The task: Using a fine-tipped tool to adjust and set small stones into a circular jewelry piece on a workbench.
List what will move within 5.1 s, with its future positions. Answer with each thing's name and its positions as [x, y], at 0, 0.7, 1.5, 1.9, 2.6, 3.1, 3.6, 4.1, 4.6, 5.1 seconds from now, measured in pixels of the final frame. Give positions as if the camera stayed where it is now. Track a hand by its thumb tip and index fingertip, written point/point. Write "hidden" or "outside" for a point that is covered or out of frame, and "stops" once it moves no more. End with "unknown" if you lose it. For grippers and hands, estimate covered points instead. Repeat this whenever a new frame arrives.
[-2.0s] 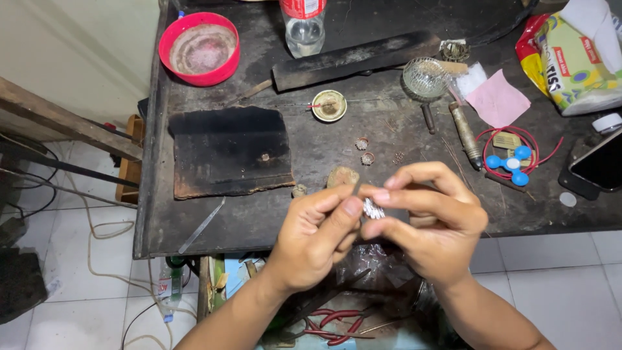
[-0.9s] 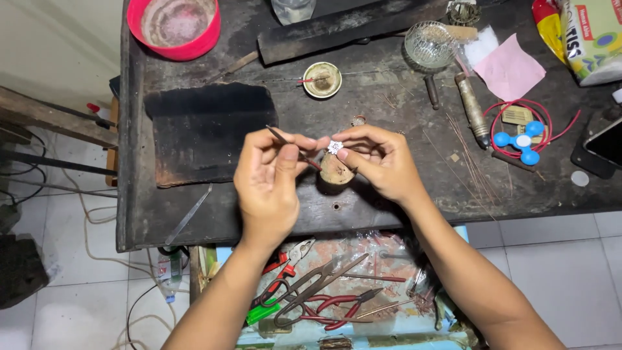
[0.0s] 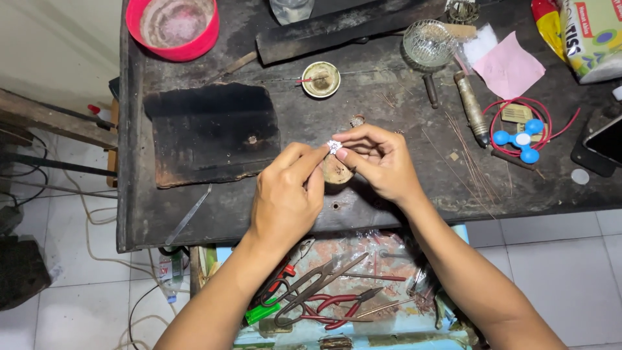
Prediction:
silver stone-cluster ring: [334, 147] [333, 148] [331, 150] [332, 148] [332, 148] [358, 157] [391, 213] [390, 218] [380, 213] [375, 208]
left hand: [316, 162]/[330, 152] [322, 162]/[330, 150] [322, 163]/[329, 154] [321, 162]/[330, 155] [318, 165]/[328, 153] [349, 169]/[345, 157] [373, 224]/[374, 208] [382, 233]/[370, 226] [383, 237]/[364, 233] [386, 238]/[374, 226]
right hand: [338, 153]/[337, 136] [335, 155]/[336, 140] [337, 148]/[335, 138] [337, 148]/[336, 138] [337, 148]/[334, 136] [365, 159]/[367, 145] [403, 240]/[404, 199] [406, 234]/[398, 202] [400, 215]/[387, 197] [396, 202]/[370, 185]

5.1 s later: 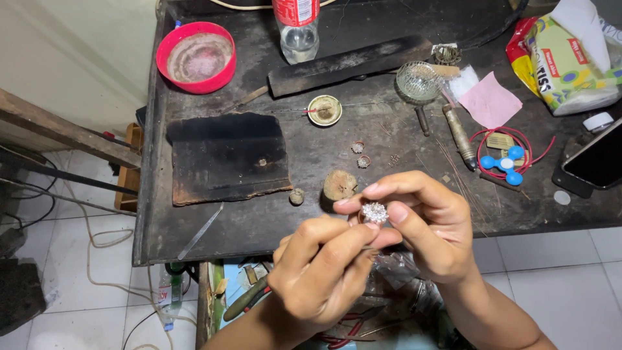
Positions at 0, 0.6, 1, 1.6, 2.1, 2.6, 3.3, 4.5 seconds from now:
silver stone-cluster ring: [374, 213] [374, 218] [366, 213] [338, 166] stops
thin metal setting tool with red end: hidden hidden hidden hidden hidden [269, 215] [260, 195] [254, 193]
left hand: [384, 237]/[374, 226] [403, 238]/[362, 233] [386, 227]/[355, 223] [317, 181]/[326, 169] [324, 184]/[331, 174] [323, 178]/[333, 173] [327, 175]/[332, 174] [327, 177]/[324, 186]
right hand: [391, 209]/[370, 196] [386, 206]/[363, 209] [378, 206]/[355, 202] [341, 169]/[338, 155] [343, 176]/[342, 159] [345, 175]/[345, 161] [348, 175]/[348, 166] [343, 174]/[349, 174]

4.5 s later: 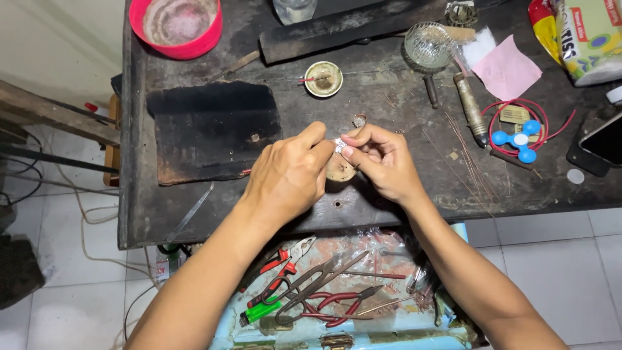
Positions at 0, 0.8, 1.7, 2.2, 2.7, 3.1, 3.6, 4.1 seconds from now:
silver stone-cluster ring: [340, 145] [337, 147] [340, 146] [339, 145] [339, 145] [341, 143] [366, 157] [398, 216]
left hand: [328, 153]/[324, 163] [318, 153]/[330, 148] [326, 150]/[327, 157] [328, 152]/[329, 154] [330, 154]/[332, 152] [328, 151]/[334, 146] [359, 172]/[353, 155] [394, 237]/[378, 217]
right hand: [345, 150]/[351, 150] [346, 151]/[352, 149] [346, 149]/[353, 151] [345, 150]/[353, 152] [345, 149]/[354, 151] [347, 146]/[352, 143] [376, 159]/[376, 148] [417, 215]/[397, 198]

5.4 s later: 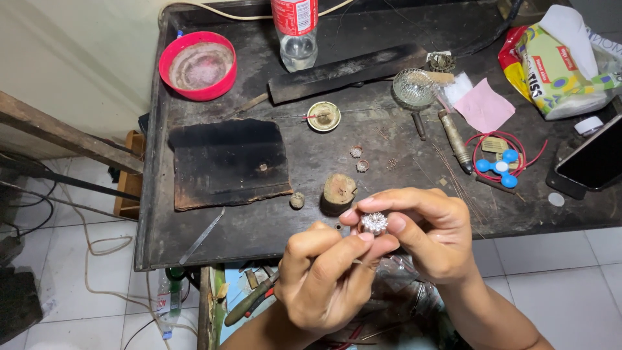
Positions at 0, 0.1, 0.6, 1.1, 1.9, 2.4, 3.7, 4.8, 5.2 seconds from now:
silver stone-cluster ring: [374, 223] [374, 220] [358, 201] [343, 165] [338, 174] stops
left hand: [386, 242]/[365, 240] [380, 242]/[359, 232] [344, 208]/[342, 197] [316, 193]/[322, 172] [325, 192]/[327, 178] [327, 190]/[331, 176] [326, 187]/[334, 178] stops
right hand: [390, 220]/[363, 208] [388, 224]/[367, 205] [360, 212]/[361, 192] [339, 172]/[342, 154] [342, 172]/[345, 171] [336, 172]/[345, 173] [336, 174]/[346, 175] [349, 177]/[343, 169] [343, 177]/[340, 170]

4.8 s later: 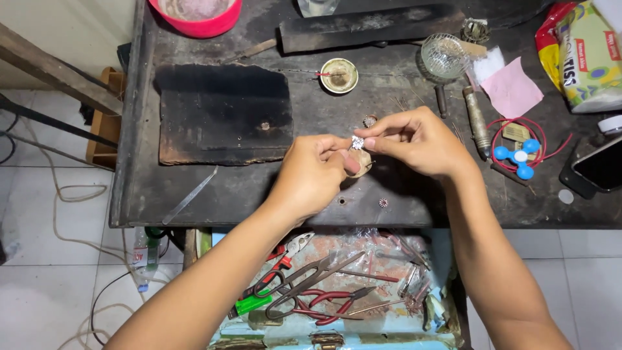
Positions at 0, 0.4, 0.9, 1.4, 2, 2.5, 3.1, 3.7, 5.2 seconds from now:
left hand: [344, 153]/[354, 145] [341, 153]/[354, 147] [342, 154]/[355, 147] [341, 155]/[354, 150] [341, 154]/[355, 150] [341, 154]/[355, 147] [342, 159]/[356, 152] [342, 153]/[355, 154] [348, 155]/[352, 161]

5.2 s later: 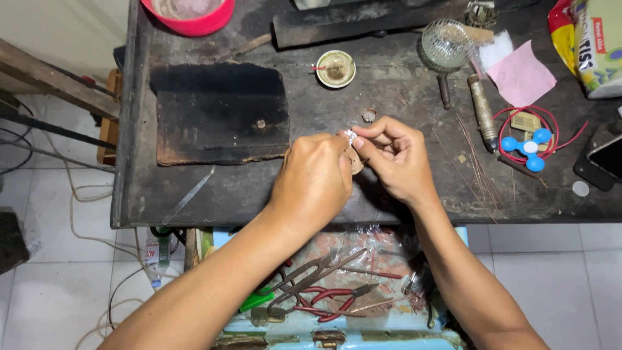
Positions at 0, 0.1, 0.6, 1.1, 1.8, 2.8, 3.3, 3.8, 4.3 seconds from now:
silver stone-cluster ring: [350, 136] [349, 136] [351, 136] [351, 135] [355, 134] [411, 179] [405, 184] [399, 186] [383, 172]
thin metal setting tool with red end: hidden hidden hidden hidden [324, 157] [362, 207] [358, 214] [349, 214] [341, 199]
left hand: [341, 151]/[346, 156] [341, 150]/[346, 155] [335, 162]/[338, 164] [334, 166]/[336, 164] [337, 147]/[351, 130] [417, 194]/[394, 175] [404, 202]/[391, 187] [398, 201]/[379, 186] [384, 187]/[367, 173]
right hand: [353, 142]/[356, 135] [355, 142]/[358, 136] [355, 143]/[358, 137] [355, 143]/[357, 135] [362, 138]/[363, 129] [431, 179]/[415, 163] [425, 179]/[408, 167] [419, 186]/[396, 174] [395, 168]/[380, 156]

